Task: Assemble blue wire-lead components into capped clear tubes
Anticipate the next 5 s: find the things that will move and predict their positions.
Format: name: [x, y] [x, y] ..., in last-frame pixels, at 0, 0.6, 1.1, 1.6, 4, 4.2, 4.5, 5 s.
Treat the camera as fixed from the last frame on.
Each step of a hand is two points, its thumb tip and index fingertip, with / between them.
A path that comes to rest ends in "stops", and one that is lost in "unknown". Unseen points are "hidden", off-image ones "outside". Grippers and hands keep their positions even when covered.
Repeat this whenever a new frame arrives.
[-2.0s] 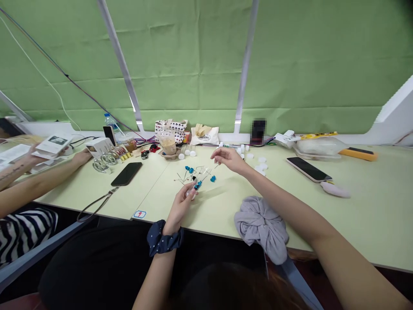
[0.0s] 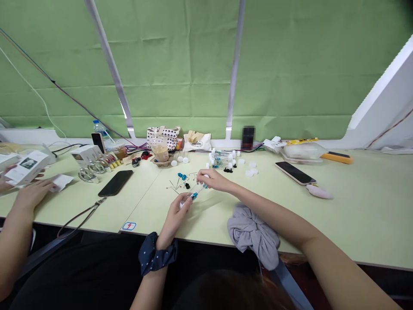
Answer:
white tube cap: [206, 177] [207, 183] [206, 184] [206, 186] hidden hidden hidden hidden
left hand: [192, 199]/[194, 195] [194, 202]/[195, 204] stops
right hand: [198, 177]/[198, 183] [199, 185]/[204, 189] [196, 188]/[201, 189] [192, 191]/[198, 192] [243, 167]/[242, 167] [241, 172]/[239, 172] [231, 174]/[228, 172] [194, 178]/[188, 176]

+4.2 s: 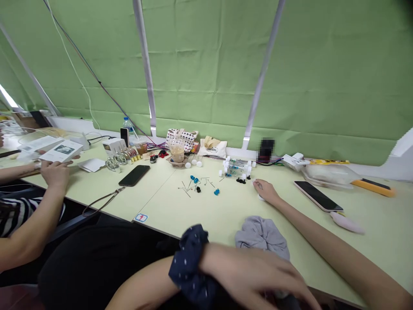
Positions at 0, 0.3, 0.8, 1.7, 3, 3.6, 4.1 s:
right hand: [255, 184]/[252, 184] [244, 184]/[241, 182] [206, 182]/[201, 180] [184, 190]/[187, 189] [196, 176]/[198, 179] [205, 177]/[203, 178] [204, 176]/[201, 178]

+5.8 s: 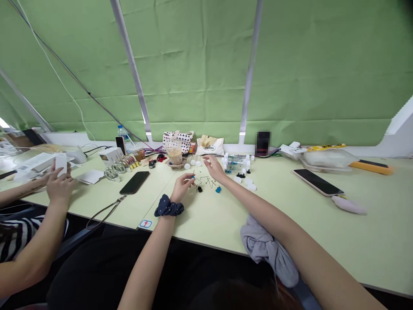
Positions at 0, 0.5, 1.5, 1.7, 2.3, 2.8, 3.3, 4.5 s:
left hand: [195, 179]/[195, 176] [188, 175]/[187, 173] [190, 176]/[189, 174] stops
right hand: [203, 164]/[201, 162] [198, 179]/[198, 175] [217, 178]/[215, 180] [215, 176]/[212, 177] stops

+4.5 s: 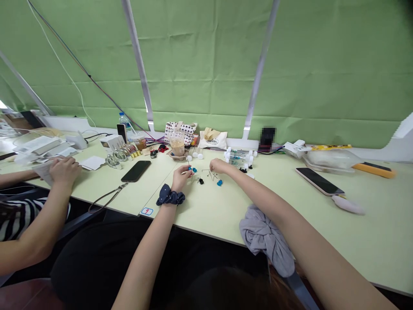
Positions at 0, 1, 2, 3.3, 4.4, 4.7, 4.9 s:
left hand: [194, 170]/[192, 167] [194, 170]/[192, 167] [199, 174]/[198, 172] stops
right hand: [216, 171]/[211, 171] [213, 170]/[210, 170] [198, 170]/[195, 171] [201, 169]/[200, 170] stops

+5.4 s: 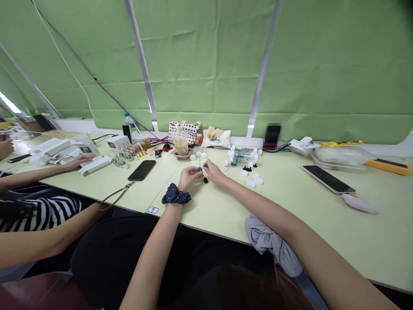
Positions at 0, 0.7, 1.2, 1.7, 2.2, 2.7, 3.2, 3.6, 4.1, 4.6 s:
blue wire-lead component: [200, 170] [202, 170] [201, 170] [200, 170] [199, 170] [200, 170] [193, 167] stops
left hand: [204, 173]/[202, 170] [205, 175]/[203, 172] [205, 175]/[204, 170] [205, 175]/[203, 169] [203, 174]/[202, 169] [204, 175]/[203, 170] [196, 168]/[195, 165] stops
right hand: [205, 168]/[204, 168] [206, 167]/[206, 172] [206, 168]/[206, 167] [204, 168]/[208, 171] [204, 167]/[208, 170] [205, 169]/[209, 172] [210, 174]/[213, 175] [211, 176]/[214, 176] [219, 170]/[222, 170] [249, 167]/[247, 163]

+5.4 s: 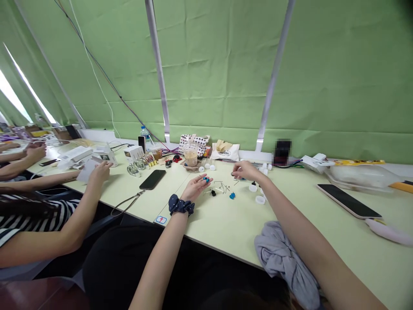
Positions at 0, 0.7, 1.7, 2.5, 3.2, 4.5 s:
blue wire-lead component: [206, 179] [208, 181] [207, 181] [208, 181] [207, 183] [212, 191]
small black plastic piece: [234, 174] [213, 183] [212, 183] [213, 181] [211, 184] [215, 192]
left hand: [207, 181]/[207, 176] [209, 184]/[209, 180] [208, 184]/[208, 179] [209, 185]/[208, 179] [209, 187]/[206, 182] [211, 191]/[210, 192]
right hand: [231, 176]/[235, 175] [215, 187]/[214, 185] [216, 188]/[215, 183] [214, 180]/[215, 180] [210, 182]/[213, 182] [214, 187]/[215, 189]

